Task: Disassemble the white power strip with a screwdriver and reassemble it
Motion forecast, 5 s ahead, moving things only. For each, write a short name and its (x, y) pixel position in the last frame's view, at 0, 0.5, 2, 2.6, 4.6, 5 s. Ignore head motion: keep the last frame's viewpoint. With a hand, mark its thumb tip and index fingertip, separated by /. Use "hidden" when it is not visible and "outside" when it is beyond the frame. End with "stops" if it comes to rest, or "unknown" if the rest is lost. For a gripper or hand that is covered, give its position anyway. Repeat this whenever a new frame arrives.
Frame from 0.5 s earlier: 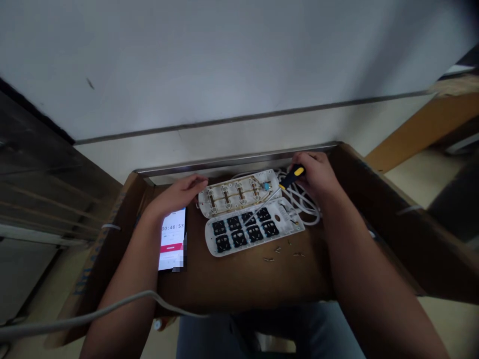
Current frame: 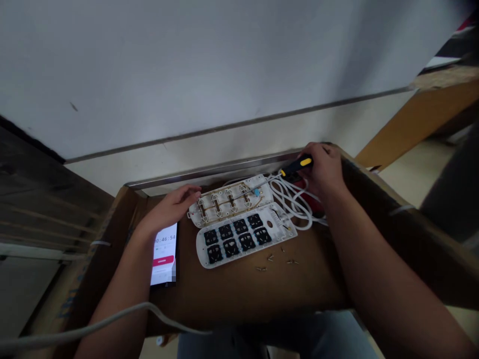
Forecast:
black and yellow screwdriver: (283, 173) (283, 172) (293, 189) (303, 186) hidden (330, 163)
left hand: (203, 192)/(204, 193) (179, 168)/(184, 178) (156, 159)/(176, 183) (156, 158)/(176, 182) (175, 163)/(182, 183) (177, 169)/(184, 183)
right hand: (299, 141)/(303, 155) (300, 148)/(303, 157) (299, 161)/(299, 166) (307, 151)/(310, 160) unknown

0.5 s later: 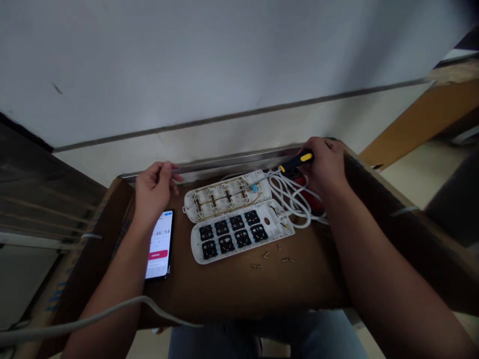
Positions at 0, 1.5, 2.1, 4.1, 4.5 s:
black and yellow screwdriver: (283, 169) (292, 186) (304, 183) hidden (333, 160)
left hand: (174, 160)/(179, 171) (148, 151)/(171, 176) (148, 150)/(170, 175) (169, 155)/(176, 177) (172, 162)/(179, 177)
right hand: (303, 143)/(305, 153) (301, 156)/(301, 162) (310, 146)/(312, 156) unknown

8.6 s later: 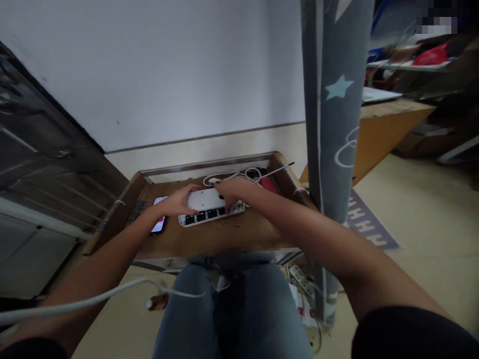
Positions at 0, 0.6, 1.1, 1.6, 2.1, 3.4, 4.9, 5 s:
black and yellow screwdriver: (254, 181) (254, 187) (257, 188) (259, 187) (261, 185) (261, 185) (267, 183) (256, 186)
white power strip back cover: (212, 198) (215, 205) (217, 206) (216, 206) (214, 205) (214, 206) (209, 204) (202, 207)
left hand: (197, 212)/(201, 189) (200, 224)/(200, 199) (200, 223)/(200, 199) (201, 224)/(201, 199) (194, 224)/(196, 198) (202, 222)/(204, 197) (232, 213)/(227, 189) (230, 211)/(225, 189)
right hand: (219, 204)/(218, 192) (220, 209)/(218, 195) (221, 209)/(220, 198) (225, 208)/(223, 198) (226, 206)/(227, 198) (231, 206)/(232, 197) stops

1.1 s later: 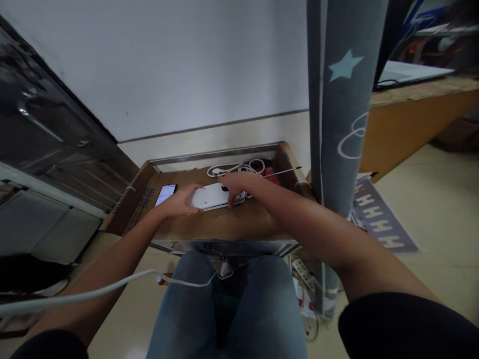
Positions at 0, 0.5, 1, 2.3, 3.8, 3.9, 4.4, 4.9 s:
black and yellow screwdriver: (258, 179) (260, 178) (263, 176) (263, 177) (269, 174) (258, 177) (257, 179) (225, 156)
white power strip back cover: (217, 195) (217, 196) (215, 194) (217, 195) (211, 193) (204, 196) (202, 193) (207, 190)
left hand: (201, 211)/(203, 189) (202, 212)/(204, 188) (196, 211)/(200, 187) (203, 210)/(207, 187) (232, 203)/(229, 179) stops
right hand: (221, 198)/(222, 188) (225, 198)/(225, 188) (227, 196)/(229, 189) (232, 196)/(234, 188) (232, 196)/(235, 188) (232, 197)/(235, 188) (229, 195)/(234, 188) (214, 153)/(210, 142)

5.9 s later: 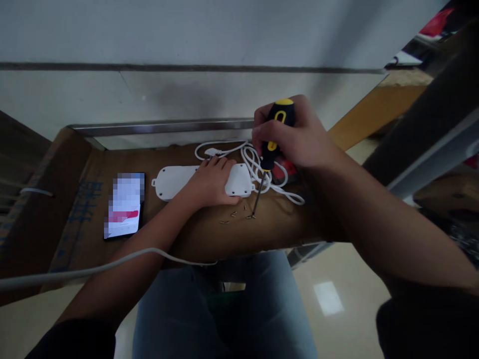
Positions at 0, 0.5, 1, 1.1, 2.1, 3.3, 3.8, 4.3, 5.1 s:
black and yellow screwdriver: (267, 163) (275, 155) (281, 144) (284, 141) (303, 126) (298, 130) (284, 138) (268, 138) (240, 138)
small metal screw: (251, 217) (250, 211) (244, 204) (245, 202) (241, 191) (246, 193) hidden hidden hidden
left hand: (239, 199)/(235, 168) (239, 201)/(247, 168) (247, 210)/(248, 203) (247, 208)/(248, 203) (251, 196)/(247, 200) (247, 201)/(252, 182) (251, 195)/(248, 188) (248, 193)/(242, 194) (236, 191)/(241, 179)
right hand: (250, 131)/(261, 146) (262, 114)/(271, 129) (279, 91)/(287, 113) (282, 88)/(291, 110) (330, 68)/(334, 84) (317, 62)/(338, 74) (289, 71)/(293, 82) unknown

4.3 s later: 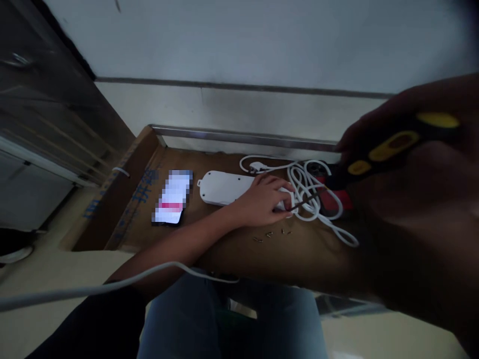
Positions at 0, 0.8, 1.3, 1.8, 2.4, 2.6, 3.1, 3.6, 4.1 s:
black and yellow screwdriver: (354, 168) (322, 163) (350, 160) (349, 162) (346, 170) (340, 168) (338, 174) (335, 172) (323, 176)
left hand: (291, 214)/(284, 213) (277, 208)/(286, 198) (276, 206)/(287, 195) (277, 210)/(287, 189) (274, 209)/(289, 188) stops

